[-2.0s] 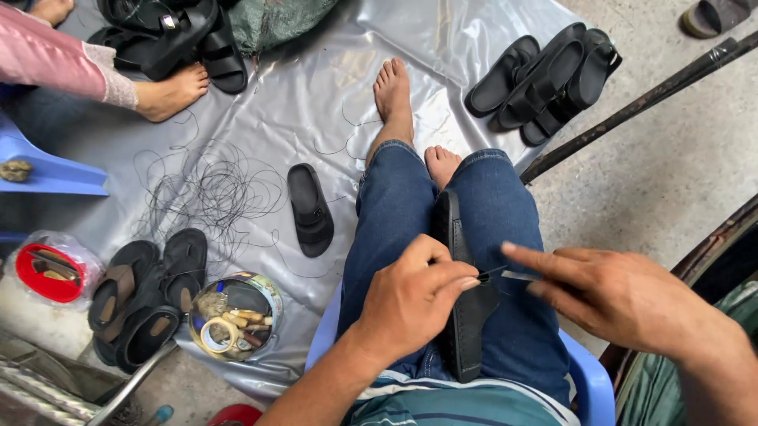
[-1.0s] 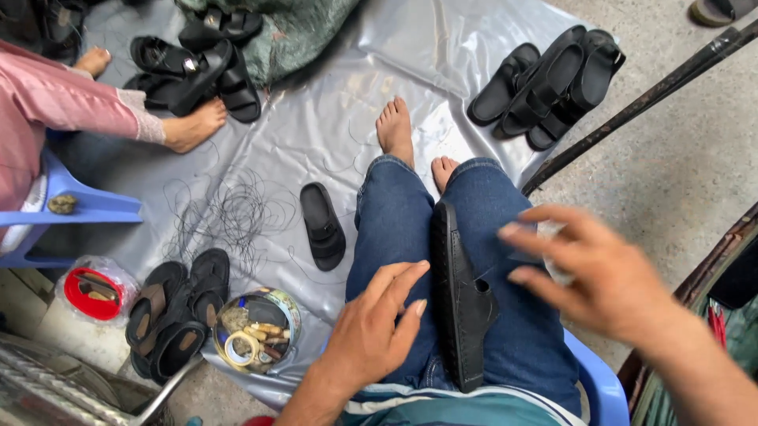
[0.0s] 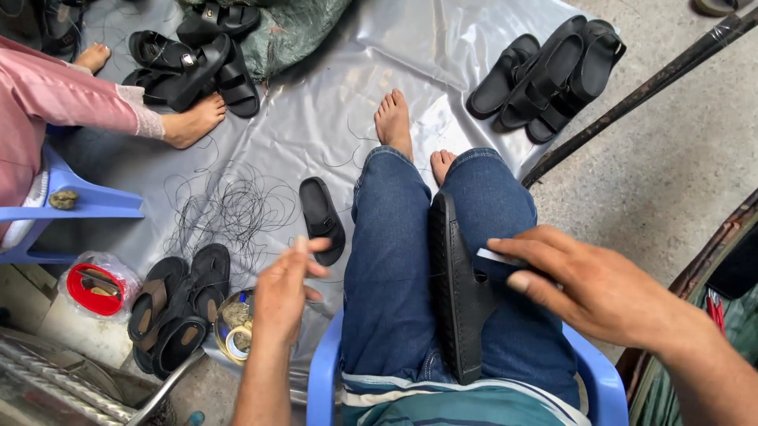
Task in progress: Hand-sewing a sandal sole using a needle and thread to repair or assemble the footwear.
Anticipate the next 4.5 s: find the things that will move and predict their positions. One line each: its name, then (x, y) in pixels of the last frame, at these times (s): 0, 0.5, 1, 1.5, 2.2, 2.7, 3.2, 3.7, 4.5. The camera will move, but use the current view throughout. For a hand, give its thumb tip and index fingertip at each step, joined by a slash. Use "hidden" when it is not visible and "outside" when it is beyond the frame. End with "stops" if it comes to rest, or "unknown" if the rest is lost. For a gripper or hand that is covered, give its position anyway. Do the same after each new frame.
sewing awl needle: (507, 259) (480, 269) (475, 270) (463, 264) (470, 265) (525, 261) (497, 270) (571, 237) (498, 252)
black sewing thread: hidden hidden hidden hidden hidden (486, 265) (456, 269) (504, 252) hidden
left hand: (302, 242)/(327, 273) (457, 300)/(441, 272) (454, 296)/(450, 273) (453, 299)/(443, 273) (435, 288)/(445, 251) (473, 287)/(471, 246) (453, 304)/(454, 296) (416, 303)/(434, 263) (428, 289)/(448, 257)
right hand: (517, 283)/(486, 245) (504, 279)/(460, 260) (489, 284)/(467, 258) (469, 273)/(461, 260) (483, 282)/(460, 258) (549, 286)/(501, 244) (480, 281)/(485, 267) (532, 243)/(524, 198) (470, 255)/(464, 246)

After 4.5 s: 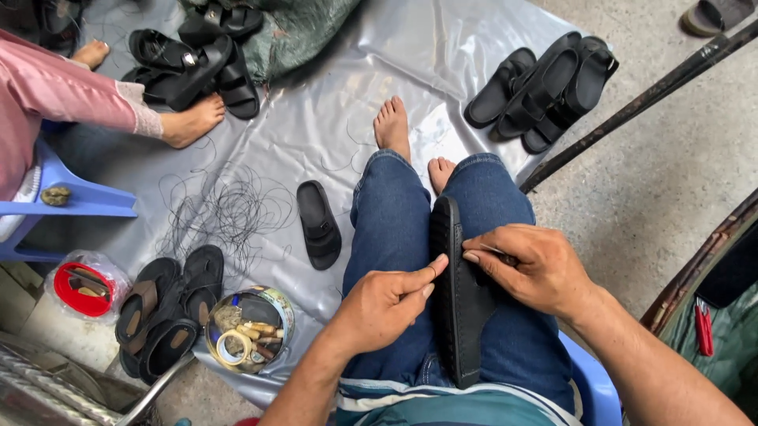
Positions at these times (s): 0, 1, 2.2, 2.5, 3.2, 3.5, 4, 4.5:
sewing awl needle: (497, 254) (477, 261) (472, 256) (470, 256) (536, 252) (534, 251) (525, 268) (581, 215)
black sewing thread: hidden hidden hidden hidden (484, 259) (489, 255) (471, 258) (488, 244)
left hand: (427, 290)/(447, 259) (457, 285)/(444, 266) (404, 286)/(409, 278) (447, 286)/(456, 281) (469, 270)/(470, 253) (470, 268)/(473, 254) (456, 253)/(459, 249) (445, 306)/(449, 303)
right hand: (470, 257)/(464, 248) (507, 274)/(461, 253) (484, 274)/(465, 253) (484, 272)/(463, 252) (551, 268)/(502, 232) (543, 267)/(495, 230) (489, 280)/(482, 290) (545, 227)/(532, 231)

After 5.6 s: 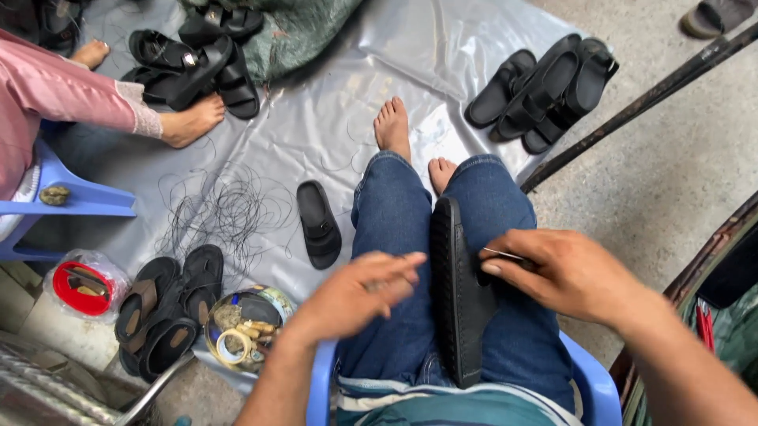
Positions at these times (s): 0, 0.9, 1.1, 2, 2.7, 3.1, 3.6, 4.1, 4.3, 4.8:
sewing awl needle: (509, 256) (479, 258) (477, 259) (472, 251) (474, 254) (473, 254) (468, 254) (469, 253) (477, 257) (536, 267)
left hand: (410, 288)/(425, 259) (457, 287)/(445, 263) (455, 286)/(451, 263) (400, 287)/(405, 284) (427, 281)/(461, 232) (446, 282)/(462, 221) (444, 267)/(430, 243) (433, 275)/(440, 224) (428, 281)/(466, 232) (466, 262)/(473, 251)
right hand: (489, 273)/(484, 258) (510, 270)/(464, 250) (501, 277)/(470, 251) (488, 266)/(467, 249) (492, 274)/(463, 243) (490, 274)/(465, 248) (473, 267)/(463, 250) (473, 269)/(462, 250) (491, 279)/(463, 246) (526, 288)/(501, 221)

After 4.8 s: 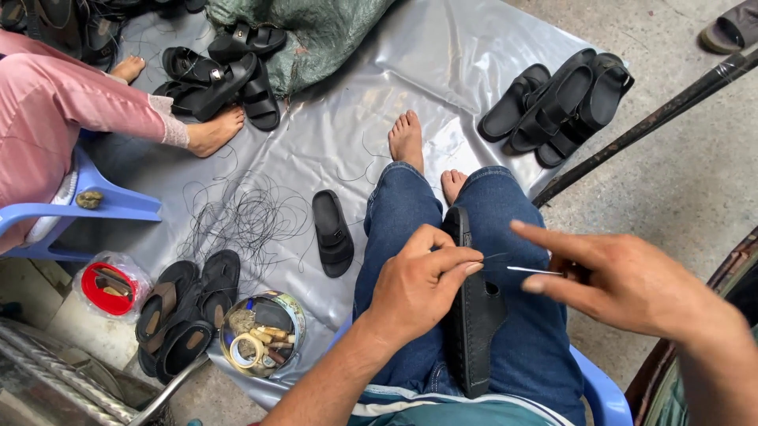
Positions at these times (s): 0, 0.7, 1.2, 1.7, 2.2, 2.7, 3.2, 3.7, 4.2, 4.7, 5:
black slide sandal: (474, 303) (473, 299) (471, 294) (471, 295) (467, 296) (467, 295) (460, 290) (456, 290) (464, 294) stops
sewing awl needle: (542, 272) (605, 208) (499, 239) (512, 248) (484, 252) (484, 251) (475, 248) (479, 246) (486, 251) (540, 252) (496, 247)
black sewing thread: (495, 257) (510, 235) hidden hidden hidden hidden hidden hidden hidden (491, 243) (467, 255)
left hand: (473, 265)/(480, 255) (452, 302)/(458, 300) (389, 319)/(409, 328) (433, 288)/(452, 250) (455, 280)/(446, 246) (463, 282)/(456, 260) (463, 283)/(459, 260) (426, 274)/(437, 269) (434, 268)/(475, 230) (474, 250)/(476, 244) (457, 271)/(456, 270)
right hand: (533, 292)/(509, 226) (563, 211)/(558, 214) (477, 246)/(476, 238) (482, 256)/(480, 247) (515, 264)/(474, 248) (516, 262)/(470, 246) (490, 259)/(470, 246) (496, 262)/(474, 245) (507, 274)/(473, 243) (521, 278)/(497, 215) (488, 254)/(505, 260)

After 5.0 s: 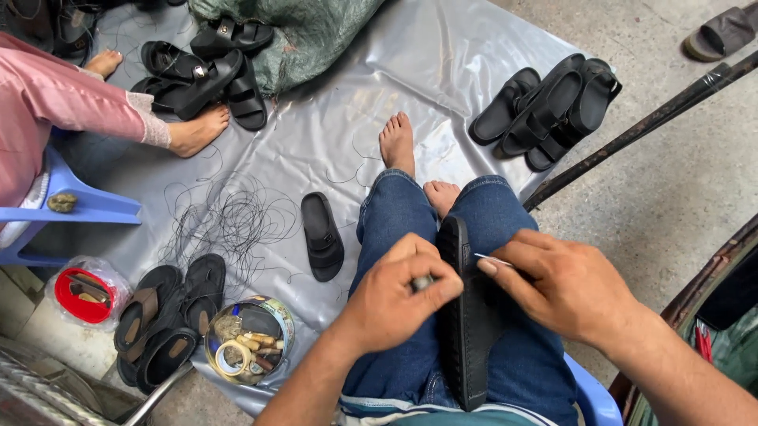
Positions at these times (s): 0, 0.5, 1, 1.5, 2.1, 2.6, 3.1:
sewing awl needle: (495, 262) (560, 249) (502, 255) (502, 247) (516, 251) (486, 261) (485, 259)
black sewing thread: (467, 270) (455, 299) hidden hidden hidden hidden hidden
left hand: (457, 288)/(456, 286) (428, 306)/(451, 269) (406, 280)/(427, 279) (366, 288)/(381, 312) (422, 283)/(439, 253) (461, 293)/(448, 262) (465, 288)/(461, 264)
right hand: (488, 269)/(504, 275) (520, 262)/(509, 211) (479, 257)/(474, 250) (476, 252)/(471, 246) (483, 255)/(476, 251) (515, 271)/(472, 255) (506, 274)/(476, 252)

